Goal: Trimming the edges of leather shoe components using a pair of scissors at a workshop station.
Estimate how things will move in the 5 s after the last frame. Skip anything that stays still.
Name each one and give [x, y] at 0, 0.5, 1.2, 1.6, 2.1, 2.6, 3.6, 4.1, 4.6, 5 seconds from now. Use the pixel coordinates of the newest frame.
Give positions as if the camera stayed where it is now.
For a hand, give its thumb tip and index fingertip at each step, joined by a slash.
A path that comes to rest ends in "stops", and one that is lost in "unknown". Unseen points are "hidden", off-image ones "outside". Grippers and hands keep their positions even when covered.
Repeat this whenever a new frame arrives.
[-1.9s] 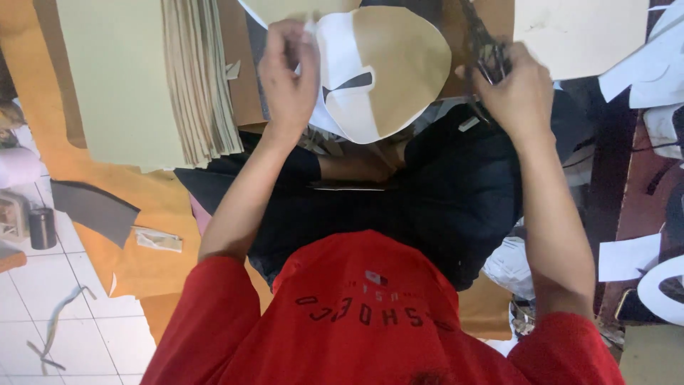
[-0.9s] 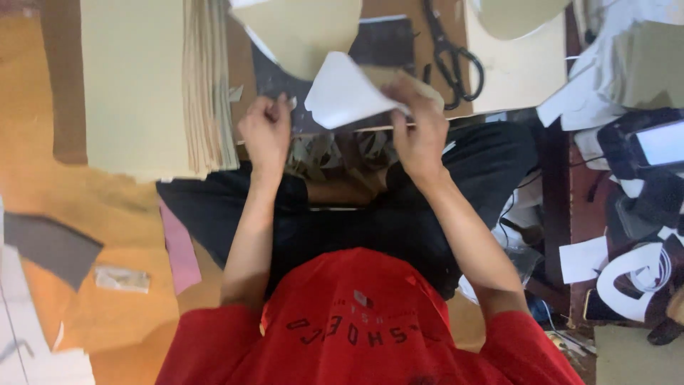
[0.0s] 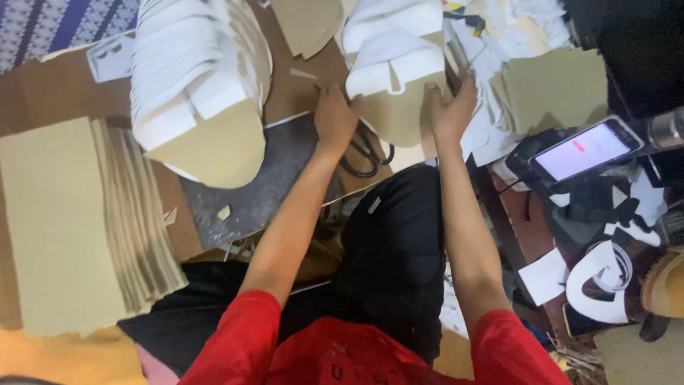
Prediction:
black scissors: [363, 148] [363, 148] [339, 138] [365, 139] [296, 161] [338, 160] [317, 232] [324, 226] [328, 213] [330, 218]
white and tan shoe upper: [395, 83] [384, 44] [331, 109] stops
white and tan shoe upper: [201, 126] [201, 126] [201, 155] [214, 165] [263, 186] [267, 178] [240, 196] [254, 193] [271, 182] [268, 191]
left hand: [359, 98]/[340, 93] [333, 39]/[331, 48] [181, 170]/[151, 175] [166, 165]/[166, 166] [244, 176]/[226, 177] [266, 217]/[281, 194] [246, 221]/[231, 196] [274, 202]/[213, 200] [279, 182]/[241, 153] [277, 186]/[261, 169]
right hand: [432, 87]/[460, 68] [432, 33]/[439, 33] [353, 161]/[363, 136] [374, 157]/[385, 144] [272, 180]/[296, 150] [285, 200]/[314, 178] [333, 254]/[303, 244] [340, 236]/[319, 244] [351, 231]/[327, 234] [338, 246]/[323, 215]

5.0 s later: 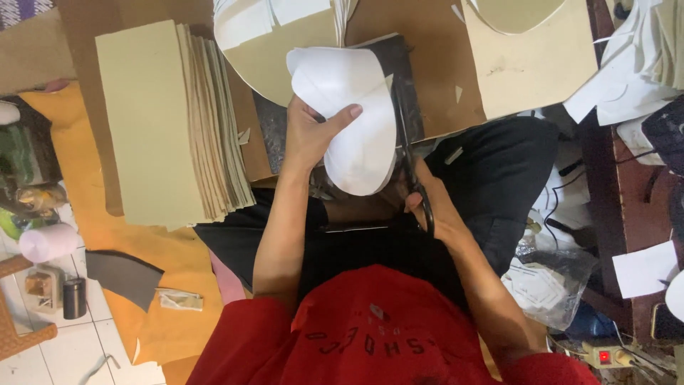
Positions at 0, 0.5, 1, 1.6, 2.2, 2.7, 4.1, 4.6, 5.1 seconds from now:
black scissors: [409, 163] [402, 163] [402, 165] [441, 97] [435, 106] [418, 172] [465, 106] [451, 107] [410, 189]
white and tan shoe upper: [347, 115] [350, 110] [349, 112] [379, 101] [389, 120] [373, 107] [369, 131] [373, 119] [369, 124]
left hand: [355, 111]/[340, 88] [365, 112]/[339, 75] [360, 106]/[339, 81] [322, 133]/[306, 106] [369, 143]/[363, 116] [363, 141]/[346, 110] [267, 134]/[338, 126] [328, 134]/[334, 91] [366, 134]/[372, 129]
right hand: [414, 198]/[396, 157] [398, 196]/[399, 191] [388, 191]/[399, 195] [382, 128]/[418, 116] [414, 141]/[423, 139] [409, 212]/[407, 193] [423, 150]/[431, 111] [421, 126]/[448, 107] [424, 195]/[413, 221]

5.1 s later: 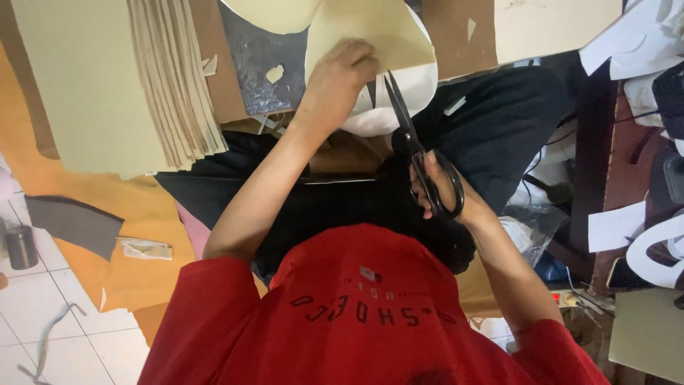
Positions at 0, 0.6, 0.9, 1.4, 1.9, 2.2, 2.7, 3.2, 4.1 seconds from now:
black scissors: [415, 144] [405, 138] [406, 137] [403, 150] [383, 140] [379, 138] [442, 44] [439, 60] [385, 4]
white and tan shoe upper: [374, 62] [373, 61] [370, 60] [369, 66] [369, 62] [368, 61] [363, 59] [357, 58] [361, 46]
left hand: [370, 75]/[377, 69] [367, 64]/[370, 47] [369, 76]/[368, 68] [347, 80]/[352, 75] [352, 88]/[350, 71] [351, 85]/[348, 73] [366, 81]/[354, 52] [356, 57]/[359, 48] [352, 65]/[352, 42]
right hand: [432, 152]/[414, 180] [418, 141]/[404, 174] [415, 141]/[406, 170] [411, 164]/[407, 185] [389, 144]/[386, 175] [373, 150]/[381, 173] [405, 68]/[447, 52] [404, 93]/[427, 72] [371, 43]/[401, 13]

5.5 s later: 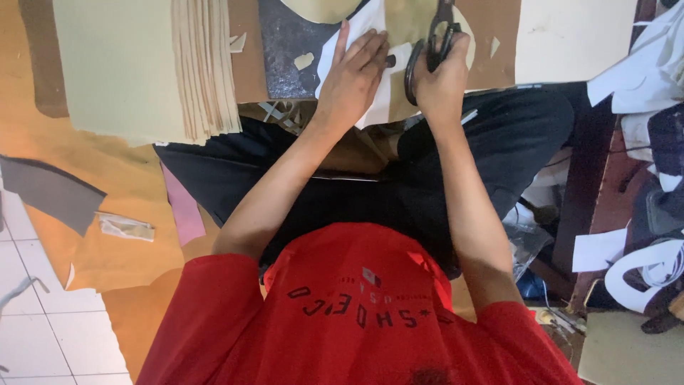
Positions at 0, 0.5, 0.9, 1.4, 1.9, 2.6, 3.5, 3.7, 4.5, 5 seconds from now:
black scissors: [440, 27] [462, 81] [426, 154] [435, 139] [430, 137] [448, 142] [452, 135] [488, 93] [564, 41] [564, 41]
white and tan shoe upper: [393, 56] [396, 61] [395, 68] [396, 69] [396, 69] [401, 71] [403, 72] [403, 72] [410, 77] [513, 32]
small tan scrap: hidden hidden hidden [393, 65] [391, 66] [388, 42] [349, 32] [280, 12] outside outside
left hand: [383, 65]/[387, 44] [397, 55]/[381, 67] [393, 52]/[378, 62] [390, 63]/[378, 72] [387, 66]/[379, 74] [382, 60]/[375, 60] [366, 56]/[371, 56] [293, 21]/[288, 37] [390, 124]/[334, 106] [430, 40]/[413, 5]
right hand: [424, 51]/[440, 44] [438, 104]/[444, 92] [448, 167]/[399, 183] [448, 154]/[404, 173] [425, 145]/[408, 176] [452, 162]/[426, 173] [474, 145]/[436, 168] [463, 110]/[479, 113] [429, 51]/outside [576, 64]/[579, 60]

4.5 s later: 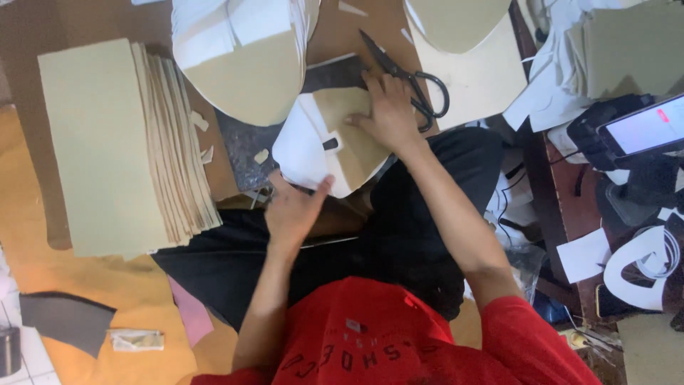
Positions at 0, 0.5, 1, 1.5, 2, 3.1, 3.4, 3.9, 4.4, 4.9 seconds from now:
black scissors: [404, 77] [404, 77] [404, 77] [404, 77] [404, 77] [441, 87] [400, 128] [368, 125] [366, 176] [344, 201]
white and tan shoe upper: [333, 141] [381, 94] [469, 37] outside [450, 6] [450, 6] [450, 6] hidden hidden hidden
white and tan shoe upper: [240, 56] [240, 56] [240, 56] [240, 56] [240, 56] [241, 141] [303, 112] [322, 133] [320, 140] [322, 141]
left hand: [329, 180]/[284, 178] [329, 114]/[310, 95] [412, 12]/[408, 42] outside/[413, 4] [401, 50]/[394, 35] [263, 97]/[280, 96] [338, 121]/[349, 93] [325, 165]/[321, 129] [322, 150]/[325, 139] [323, 147]/[325, 139]
right hand: [347, 118]/[365, 74] [442, 100]/[445, 97] [504, 71]/[533, 52] outside [488, 30]/[530, 3] [433, 95]/[448, 106] [398, 143]/[408, 148] [350, 144]/[379, 138] [366, 190]/[373, 192] [362, 205]/[353, 234]

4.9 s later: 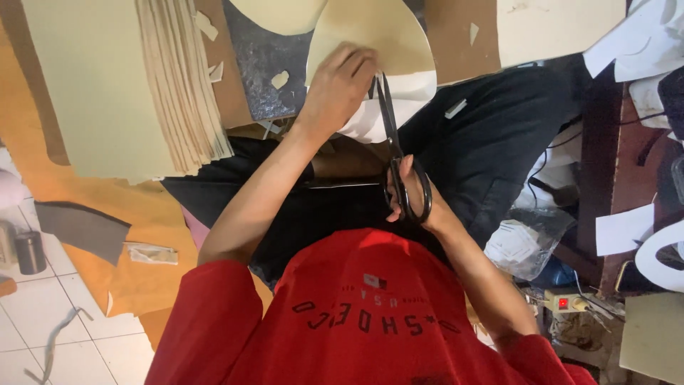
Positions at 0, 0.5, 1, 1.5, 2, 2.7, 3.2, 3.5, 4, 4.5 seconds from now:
black scissors: [394, 150] [395, 143] [402, 149] [390, 147] [384, 144] [379, 142] [418, 136] [423, 124] [478, 89] [438, 130]
white and tan shoe upper: [372, 66] [374, 65] [376, 66] [375, 66] [377, 65] [379, 66] [375, 69] [371, 64] [357, 68] [351, 70]
left hand: [372, 74]/[377, 64] [371, 78]/[375, 69] [360, 84]/[355, 68] [356, 73]/[356, 66] [358, 77]/[356, 70] [358, 78]/[358, 70] [368, 71]/[364, 59] [361, 54]/[361, 56] [324, 60]/[343, 47] [370, 62]/[364, 66]
right hand: [410, 155]/[389, 186] [395, 153]/[389, 175] [406, 156]/[400, 189] [388, 154]/[391, 187] [383, 147]/[386, 186] [368, 157]/[375, 181] [414, 155]/[418, 176] [421, 137]/[424, 161] [488, 113]/[455, 126] [426, 156]/[420, 158]

